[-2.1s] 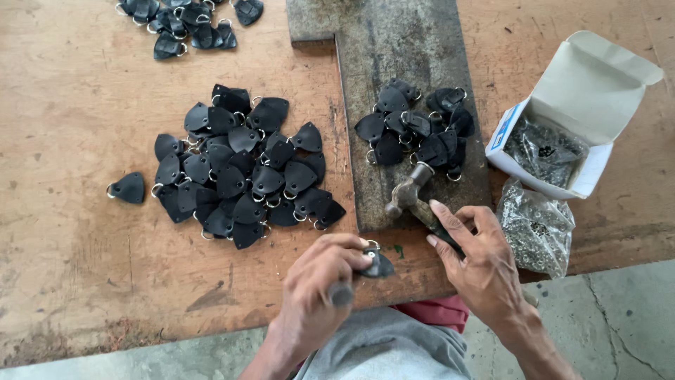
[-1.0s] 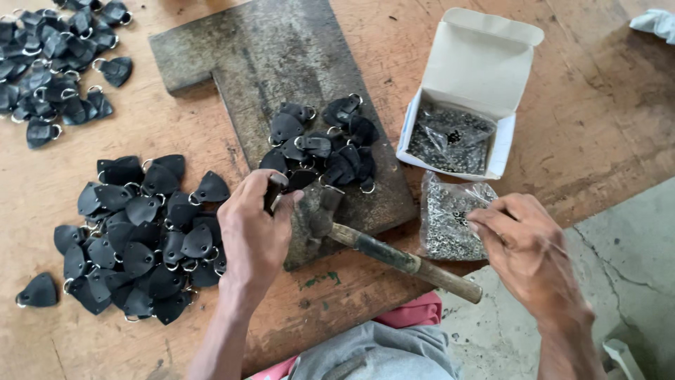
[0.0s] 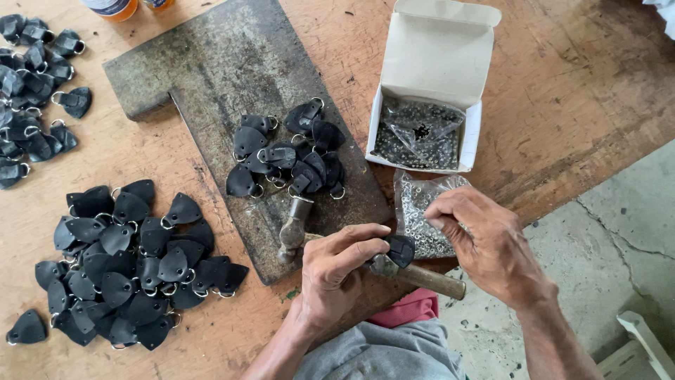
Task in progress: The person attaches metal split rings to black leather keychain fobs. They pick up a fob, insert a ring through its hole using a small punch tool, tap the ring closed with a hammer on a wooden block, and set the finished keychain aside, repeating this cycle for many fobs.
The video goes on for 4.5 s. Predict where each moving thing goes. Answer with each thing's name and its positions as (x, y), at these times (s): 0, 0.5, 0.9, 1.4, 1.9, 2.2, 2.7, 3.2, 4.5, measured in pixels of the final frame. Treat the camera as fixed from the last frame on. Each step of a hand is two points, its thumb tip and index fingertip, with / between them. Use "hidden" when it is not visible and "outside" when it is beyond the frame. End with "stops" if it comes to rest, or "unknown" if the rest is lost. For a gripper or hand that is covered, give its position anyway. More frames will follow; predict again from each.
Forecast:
metal punch tool: (377, 263) (384, 274) (386, 276) (358, 232) (348, 215) (347, 213) (349, 212) (348, 212) (224, 297)
black leather fob with ring: (400, 250) (408, 262) (414, 261) (391, 224) (381, 199) (379, 196) (377, 194) (373, 193) (272, 260)
left hand: (357, 264)/(384, 243) (389, 271)/(390, 257) (410, 281)/(408, 246) (392, 242)/(381, 227) (376, 220)/(370, 212) (374, 218)/(370, 211) (375, 216)/(373, 209) (374, 217)/(373, 209) (229, 297)/(231, 270)
right hand: (433, 221)/(431, 214) (399, 251)/(399, 250) (406, 250)/(415, 243) (419, 146)/(421, 136) (421, 139)/(431, 142) (436, 117)/(441, 128) (402, 197)/(398, 199) (389, 202)/(382, 204) (293, 242)/(273, 231)

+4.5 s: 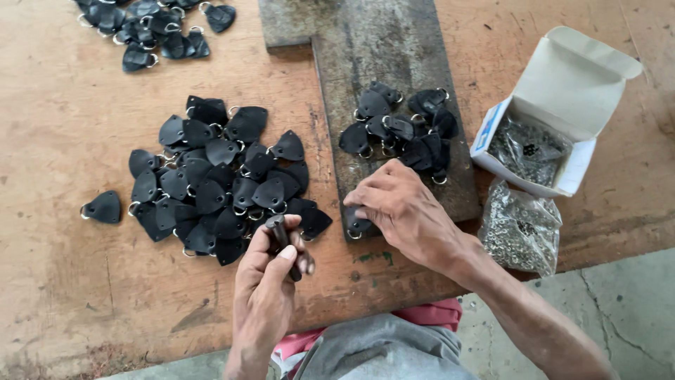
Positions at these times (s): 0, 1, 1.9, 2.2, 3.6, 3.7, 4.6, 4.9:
ball-peen hammer: (446, 250) (446, 250) (446, 250) (441, 220) outside (440, 244) (437, 235) (433, 239)
metal punch tool: (284, 246) (312, 225) (351, 208) (359, 208) (380, 205) (375, 205) (346, 319) (269, 213)
black leather fob with ring: (358, 222) (362, 225) (366, 225) (364, 228) hidden hidden (368, 269) (350, 258)
left hand: (290, 248)/(296, 223) (326, 237)/(325, 213) (362, 219)/(352, 215) (367, 218)/(364, 202) (377, 216)/(376, 199) (375, 214)/(378, 198) (353, 299)/(339, 297) (292, 218)/(262, 214)
right hand: (361, 217)/(347, 200) (367, 248)/(360, 193) (409, 229)/(414, 191) (415, 245)/(445, 196) (648, 337)/(600, 286) (441, 257)/(435, 221) (424, 241)/(422, 206) (417, 249)/(416, 212)

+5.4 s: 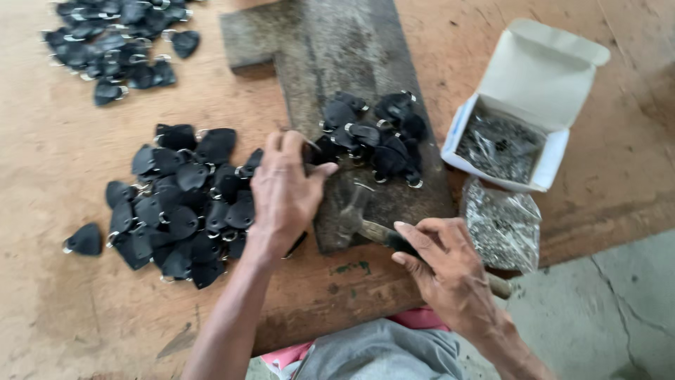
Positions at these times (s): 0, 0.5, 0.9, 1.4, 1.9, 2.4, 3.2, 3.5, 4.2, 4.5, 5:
metal punch tool: (307, 156) (370, 209) (413, 232) (417, 251) (420, 258) (416, 240) (398, 226) (395, 220) (395, 210) (399, 211) (407, 224)
black leather fob with ring: (298, 253) (265, 235) stops
black leather fob with ring: (323, 150) (387, 213) (460, 228) (467, 253) (467, 261) (465, 238) (452, 221) (448, 214) (442, 198) (442, 196) (447, 206)
left hand: (334, 165)/(304, 145) (400, 223)/(385, 213) (436, 241)/(440, 226) (413, 259)/(442, 242) (438, 282)/(441, 246) (426, 246)/(439, 230) (421, 235)/(422, 224) (422, 232)/(414, 220) (425, 223)/(415, 217) (429, 224)/(417, 220) (429, 230)/(434, 215)
right hand: (399, 259)/(402, 226) (480, 239)/(482, 222) (487, 237)/(492, 226) (490, 237)/(486, 228) (446, 262)/(462, 229) (515, 231)/(489, 209) (478, 163)/(481, 160) (482, 159)/(485, 164) (441, 224)/(435, 224) (434, 216)/(433, 209) (437, 224)/(448, 211)

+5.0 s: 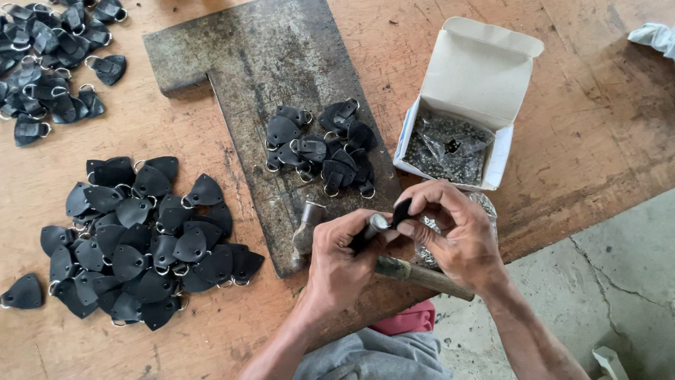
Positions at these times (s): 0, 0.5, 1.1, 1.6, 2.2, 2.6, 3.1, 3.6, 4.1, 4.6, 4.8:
ball-peen hammer: (380, 264) (380, 264) (378, 246) (366, 259) (366, 259) (366, 259) (366, 259) (380, 237) (590, 323) (389, 255) (385, 243)
metal punch tool: (369, 230) (346, 267) (304, 274) (242, 279) (250, 256) (275, 240) (291, 230) (312, 229) (319, 223) (284, 217) (295, 229)
black leather fob with ring: (401, 212) (383, 256) (335, 255) (297, 231) (310, 236) (315, 240) (309, 242) (312, 241) (311, 236) stops
left hand: (392, 234)/(395, 219) (375, 274)/(366, 262) (333, 274)/(327, 271) (243, 275)/(249, 251) (264, 260)/(261, 241) (296, 252)/(292, 235) (304, 243)/(300, 229) (312, 243)/(308, 220) (319, 235)/(314, 216) (304, 227)/(299, 222) (304, 233)/(293, 232)
right hand: (400, 226)/(410, 212) (405, 264)/(398, 243) (372, 256)/(371, 220) (304, 229)/(288, 214) (314, 257)/(313, 212) (320, 260)/(310, 220) (362, 248)/(364, 197) (386, 227)/(392, 205) outside/(658, 213) (402, 245)/(392, 194) (398, 240)/(383, 197)

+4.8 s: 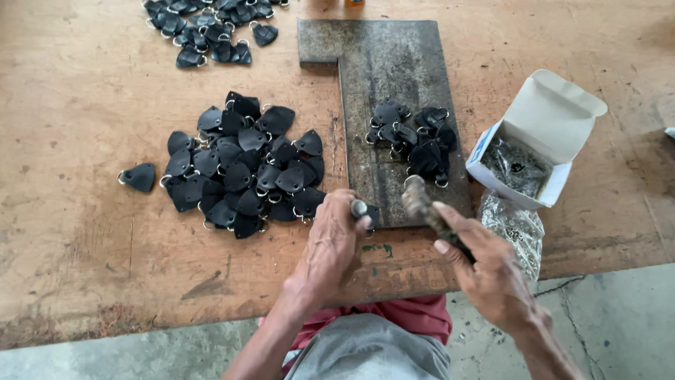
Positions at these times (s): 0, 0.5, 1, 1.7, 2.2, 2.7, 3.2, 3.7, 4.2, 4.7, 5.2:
ball-peen hammer: (448, 232) (428, 240) (420, 242) (433, 251) stops
metal punch tool: (358, 210) (352, 223) (296, 168) (335, 122) (423, 251) (426, 265) (420, 260) (415, 260) (411, 260) (412, 248) (417, 259)
black leather fob with ring: (370, 217) (366, 240) hidden hidden (320, 205) stops
black leather fob with ring: (386, 114) (386, 114) (386, 114) (384, 112) (475, 242) (476, 253) (471, 253) (470, 247) (466, 249) (464, 239) (470, 238)
left hand: (364, 217)/(356, 211) (366, 242)/(347, 227) (315, 181)/(296, 178) (357, 133)/(343, 123) (424, 252)/(445, 241) (407, 262)/(445, 249) (414, 262)/(442, 248) (409, 261)/(438, 243) (402, 262)/(436, 245) (399, 252)/(441, 231) (417, 259)/(439, 237)
right hand: (441, 248)/(438, 207) (407, 254)/(405, 218) (399, 263)/(393, 224) (493, 263)/(495, 252) (487, 254)/(485, 243) (491, 256)/(490, 249) (446, 254)/(446, 249) (448, 258)/(447, 245) (440, 260)/(448, 243) (441, 275)/(446, 245) (449, 278)/(454, 249)

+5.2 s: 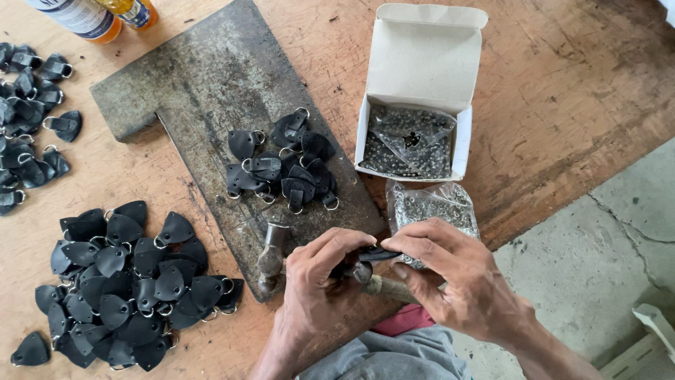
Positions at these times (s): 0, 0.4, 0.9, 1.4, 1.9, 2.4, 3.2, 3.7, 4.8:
metal punch tool: (356, 272) (355, 260) (347, 223) (344, 218) (345, 214) (350, 210) (359, 224) (350, 288) (272, 291)
black leather fob with ring: (379, 254) (387, 244) (378, 213) (374, 204) (375, 199) (377, 194) (387, 201) (378, 274) (304, 253)
left hand: (360, 267)/(368, 240) (368, 268)/(369, 246) (372, 231)/(374, 224) (371, 222)/(367, 224) (373, 217)/(367, 224) (376, 213)/(375, 214) (388, 224)/(381, 217) (373, 288)/(359, 272) (300, 282)/(288, 271)
right hand: (400, 274)/(389, 246) (397, 252)/(394, 247) (417, 149)/(419, 146) (419, 141)/(418, 140) (437, 130)/(433, 130) (392, 199)/(387, 197) (390, 212)/(397, 190) (402, 231)/(394, 226) (315, 249)/(314, 235)

